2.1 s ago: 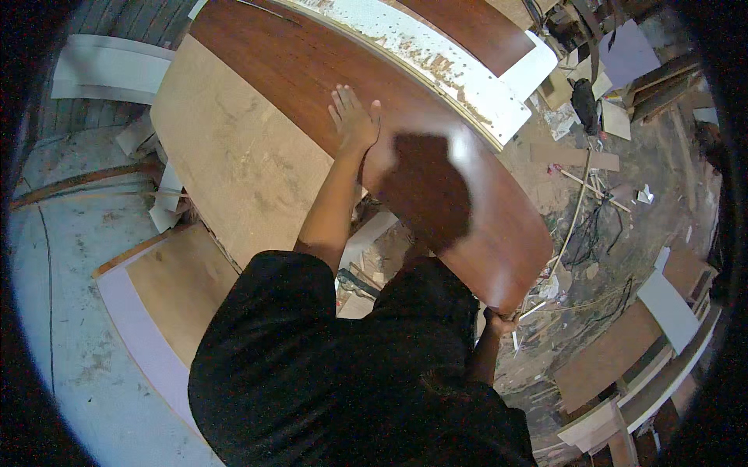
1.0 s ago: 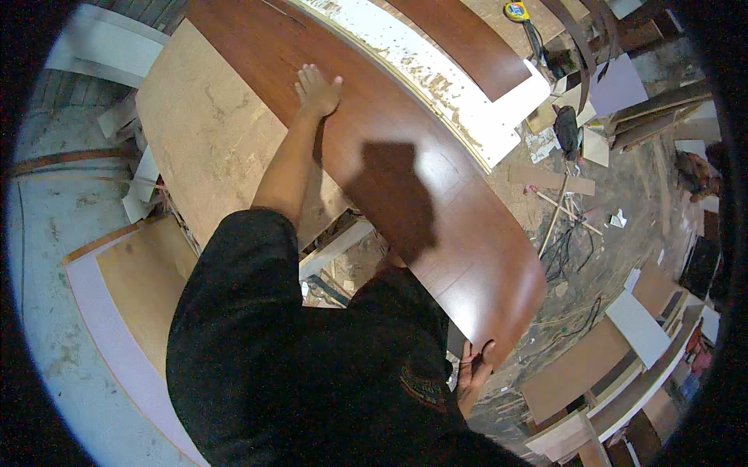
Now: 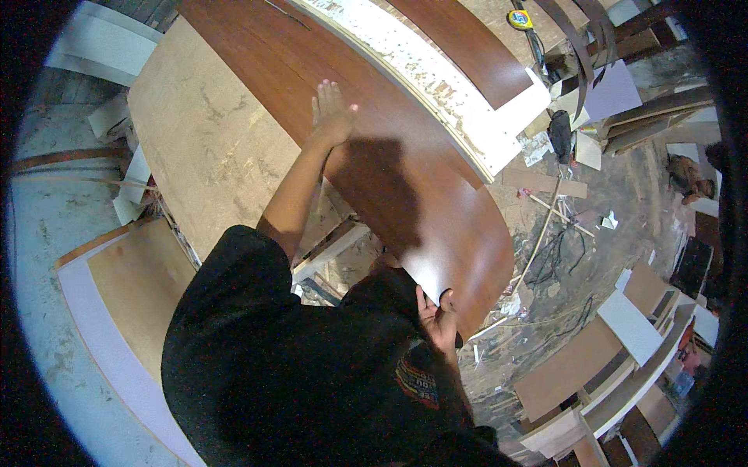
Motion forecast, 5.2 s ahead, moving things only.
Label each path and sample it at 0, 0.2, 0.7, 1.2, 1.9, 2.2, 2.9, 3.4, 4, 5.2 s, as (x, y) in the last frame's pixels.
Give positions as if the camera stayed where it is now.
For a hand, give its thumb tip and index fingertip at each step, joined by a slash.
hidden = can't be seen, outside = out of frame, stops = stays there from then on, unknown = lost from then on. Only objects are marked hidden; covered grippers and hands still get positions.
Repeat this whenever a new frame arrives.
wide brown wood-grain laminate sheet: (380, 152) (373, 138) (365, 126) (380, 145) (403, 171) (405, 175) (374, 146) (373, 138) (347, 110) (264, 46)
left hand: (353, 105)/(331, 83) (379, 143)/(358, 116) (378, 135)/(353, 111) (375, 134)/(350, 109) (365, 119)/(341, 96) (343, 95)/(319, 75) (385, 156)/(369, 125) unknown
right hand: (451, 293)/(438, 281) (435, 273)/(418, 264) (430, 261)/(419, 250) (476, 308)/(473, 297) (516, 367)/(516, 355) (508, 353)/(507, 338) (457, 297)/(447, 282) (481, 309)/(481, 301) (458, 265)/(461, 257) (296, 77)/(303, 80)

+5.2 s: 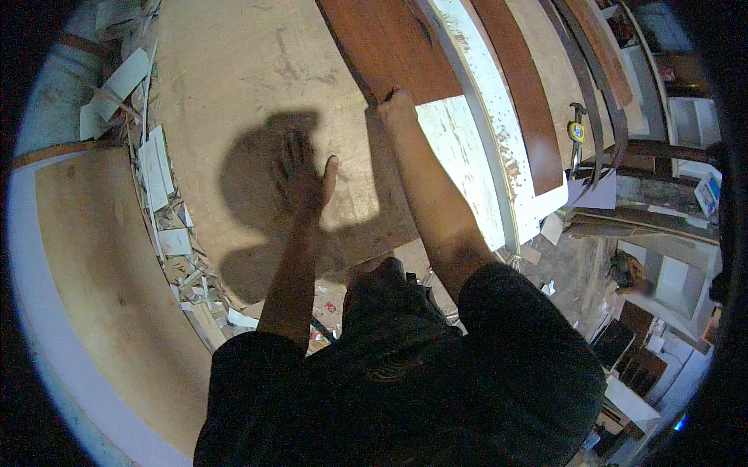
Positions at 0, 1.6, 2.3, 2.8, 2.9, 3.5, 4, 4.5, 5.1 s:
wide brown wood-grain laminate sheet: (380, 29) (345, 101) (350, 111) (341, 99) (340, 84) (340, 85) (417, 172) (421, 196) (420, 177)
narrow brown laminate strip: (438, 29) (438, 29) outside outside outside (110, 63) (276, 219) (297, 214) (284, 160)
left hand: (334, 158)/(301, 133) outside outside outside outside (120, 65)/(118, 48) (288, 292)/(279, 285) (324, 305)/(327, 300) (292, 145)/(270, 136)
right hand: (396, 81)/(394, 86) (386, 237)/(387, 238) (396, 238)/(388, 247) (382, 241)/(381, 244) (387, 236)/(386, 236) (389, 216)/(390, 220) (466, 291)/(458, 281) (461, 299)/(451, 297) (467, 298)/(460, 297)

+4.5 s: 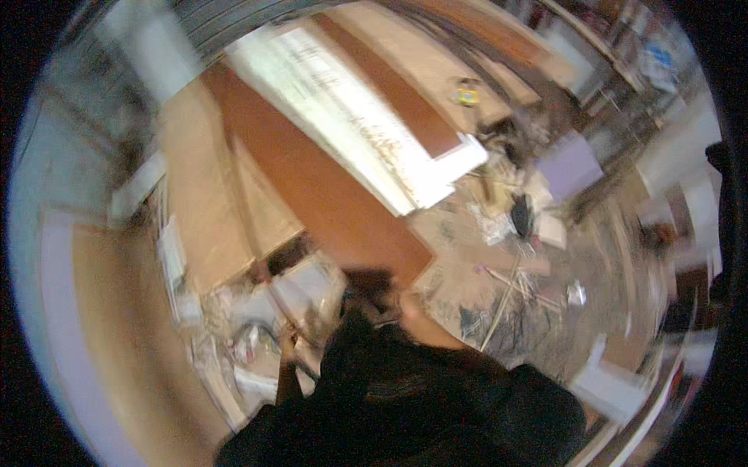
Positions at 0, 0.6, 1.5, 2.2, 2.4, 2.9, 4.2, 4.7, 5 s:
wide brown wood-grain laminate sheet: (310, 187) (312, 178) (312, 173) (340, 210) (325, 212) (320, 181) (335, 189) (350, 183) (367, 189)
narrow brown laminate strip: (251, 239) (232, 193) (206, 212) (208, 190) (210, 197) stops
left hand: (287, 326)/(291, 323) (240, 188)/(230, 188) (201, 220)/(208, 220) (233, 198)/(218, 192) (263, 174)/(265, 179) (289, 188)/(300, 185) (301, 200)/(307, 195) (361, 289)/(369, 268) (265, 199)/(291, 180)
right hand: (392, 281)/(386, 286) (397, 279)/(395, 284) (401, 273)/(400, 276) (490, 369)/(484, 361) (490, 396)/(489, 396) (460, 292)/(477, 287) (460, 250)/(455, 255) (418, 205)/(415, 208) (460, 241)/(457, 257)

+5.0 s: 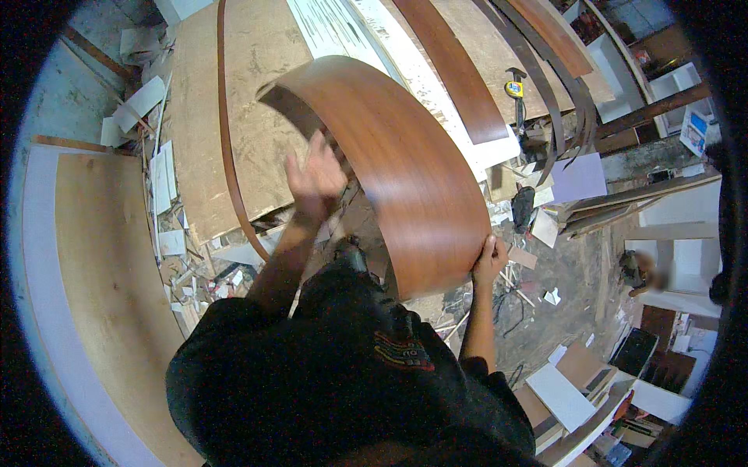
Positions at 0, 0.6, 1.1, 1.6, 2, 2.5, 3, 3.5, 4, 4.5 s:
wide brown wood-grain laminate sheet: (409, 158) (425, 215) (400, 213) (397, 227) (402, 218) (391, 200) (399, 205) (404, 209) (397, 187) (390, 175)
left hand: (309, 151)/(341, 134) (381, 195)/(372, 163) (368, 174)/(338, 154) (361, 168)/(328, 146) (360, 166)/(334, 145) (366, 172)/(334, 148) (376, 144)/(365, 117) (369, 127)/(362, 107) (359, 105)/(351, 86) (353, 93)/(346, 75)
right hand: (491, 235)/(483, 248) (485, 277)/(480, 284) (449, 267)/(446, 277) (437, 268)/(439, 271) (437, 253)/(447, 255) (445, 227)/(444, 246) (458, 228)/(457, 247) (453, 221)/(457, 240) (442, 199)/(450, 219) (453, 259)/(453, 271)

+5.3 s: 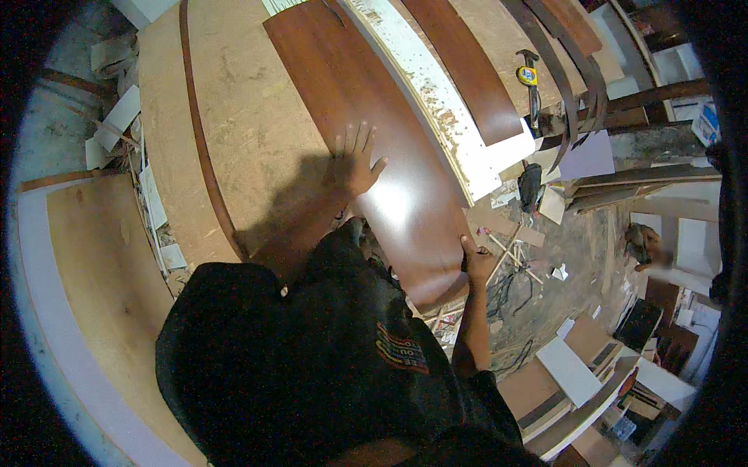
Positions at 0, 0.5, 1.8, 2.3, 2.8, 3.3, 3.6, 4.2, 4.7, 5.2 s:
wide brown wood-grain laminate sheet: (392, 175) (387, 153) (382, 156) (384, 149) (386, 150) (382, 140) (385, 143) (381, 143) (387, 150) (390, 159)
left hand: (381, 154)/(370, 123) (358, 107)/(347, 83) (365, 115)/(353, 89) (365, 103)/(351, 79) (388, 159)/(373, 128) (396, 157)/(378, 127) (396, 150)/(379, 119) (378, 117)/(363, 87) (397, 165)/(380, 130) (392, 147)/(378, 115)
right hand: (464, 238)/(472, 260) (453, 211)/(459, 226) (452, 199)/(460, 216) (466, 237)/(471, 255) (453, 206)/(465, 225) (456, 231)/(457, 243) (467, 252)/(472, 266) (456, 213)/(467, 233) (458, 218)/(460, 236) (473, 250)/(476, 270)

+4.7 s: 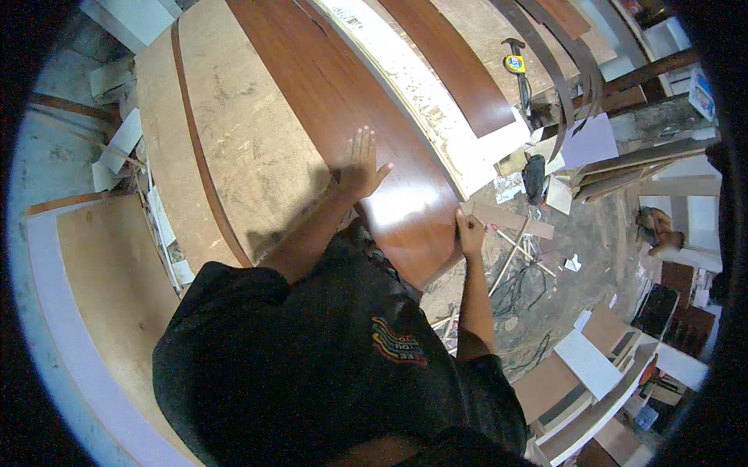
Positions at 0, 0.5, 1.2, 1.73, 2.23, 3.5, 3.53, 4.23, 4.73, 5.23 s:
wide brown wood-grain laminate sheet: (380, 152) (383, 160) (377, 151) (382, 157) (378, 157) (389, 165) (390, 165) (389, 174) (387, 172) (379, 163)
left hand: (390, 166)/(371, 133) (385, 149)/(367, 119) (389, 162)/(371, 132) (383, 146)/(369, 118) (363, 98)/(342, 76) (387, 136)/(372, 110) (384, 132)/(370, 106) (399, 173)/(385, 144) (395, 157)/(382, 129) (387, 141)/(372, 114)
right hand: (457, 214)/(462, 233) (475, 245)/(480, 266) (455, 209)/(464, 228) (475, 253)/(481, 270) (455, 205)/(467, 229) (468, 237)/(479, 249) (466, 232)/(477, 244) (467, 230)/(473, 247) (484, 277)/(489, 292) (464, 229)/(475, 251)

